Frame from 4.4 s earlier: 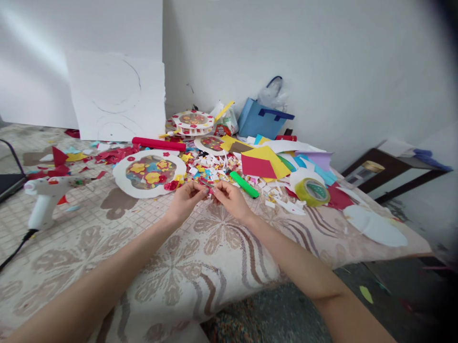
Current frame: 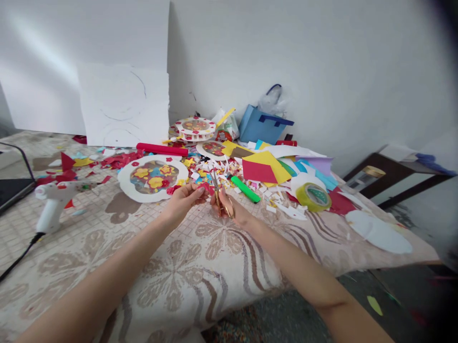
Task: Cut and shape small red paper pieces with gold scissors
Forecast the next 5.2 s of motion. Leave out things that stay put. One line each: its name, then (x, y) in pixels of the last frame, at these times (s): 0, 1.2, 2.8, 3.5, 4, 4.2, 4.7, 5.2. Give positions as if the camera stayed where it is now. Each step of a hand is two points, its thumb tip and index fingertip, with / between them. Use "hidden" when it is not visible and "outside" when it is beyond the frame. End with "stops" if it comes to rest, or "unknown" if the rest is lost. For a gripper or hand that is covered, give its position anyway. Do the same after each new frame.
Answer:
small red paper piece: (203, 189) (201, 188) (204, 186) (204, 187) (204, 186) (204, 186) (208, 192) (211, 201)
left hand: (206, 189)/(203, 194) (201, 188)/(197, 191) (204, 188)/(199, 190) (204, 187)/(199, 190) (204, 187)/(198, 190) (204, 187)/(199, 190) (208, 193)/(204, 196) (214, 198)/(210, 206)
right hand: (219, 189)/(213, 205) (216, 205)/(223, 199) (211, 203)/(220, 213) (212, 204)/(219, 214) (211, 203)/(220, 214) (211, 205)/(220, 214) (214, 198)/(220, 205) (216, 203)/(218, 203)

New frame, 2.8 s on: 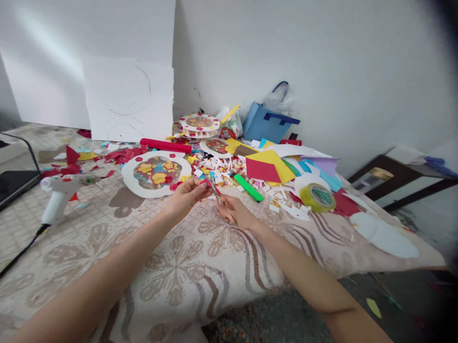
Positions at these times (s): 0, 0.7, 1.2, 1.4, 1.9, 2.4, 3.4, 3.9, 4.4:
gold scissors: (219, 198) (219, 199) (218, 198) (218, 198) (226, 191) (226, 190) (220, 198) stops
small red paper piece: (207, 183) (207, 184) (207, 183) (207, 183) (211, 189) (213, 198) (207, 187) stops
left hand: (208, 185)/(202, 187) (208, 184)/(202, 187) (207, 184)/(202, 187) (207, 184)/(202, 187) (211, 190)/(207, 193) (217, 195)/(213, 204) (209, 188)/(206, 190) stops
right hand: (214, 201)/(223, 211) (215, 201)/(222, 211) (214, 201)/(222, 212) (214, 202)/(222, 212) (217, 195)/(223, 203) (219, 200)/(221, 201) (216, 198)/(220, 212) stops

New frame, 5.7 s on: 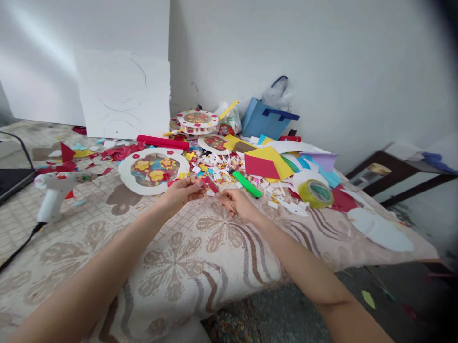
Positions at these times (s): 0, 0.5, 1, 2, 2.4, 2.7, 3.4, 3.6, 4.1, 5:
gold scissors: (223, 198) (230, 190) hidden hidden hidden hidden hidden hidden hidden hidden
small red paper piece: (203, 183) (208, 189) (214, 192) (214, 196) (210, 192) (213, 190) stops
left hand: (205, 184)/(200, 186) (212, 193)/(208, 192) (215, 196)/(211, 195) (215, 196)/(214, 200) (212, 192)/(211, 197) (215, 193)/(212, 198) (217, 196)/(213, 203) (216, 193)/(213, 203) (214, 192)/(210, 200) (212, 190)/(211, 193)
right hand: (214, 196)/(223, 206) (224, 191)/(223, 192) (217, 192)/(219, 195) (219, 196)/(215, 199) (218, 199)/(209, 201) (216, 192)/(218, 197) (214, 196)/(217, 201) (215, 195)/(218, 200) (214, 196)/(218, 199) (215, 194)/(219, 196)

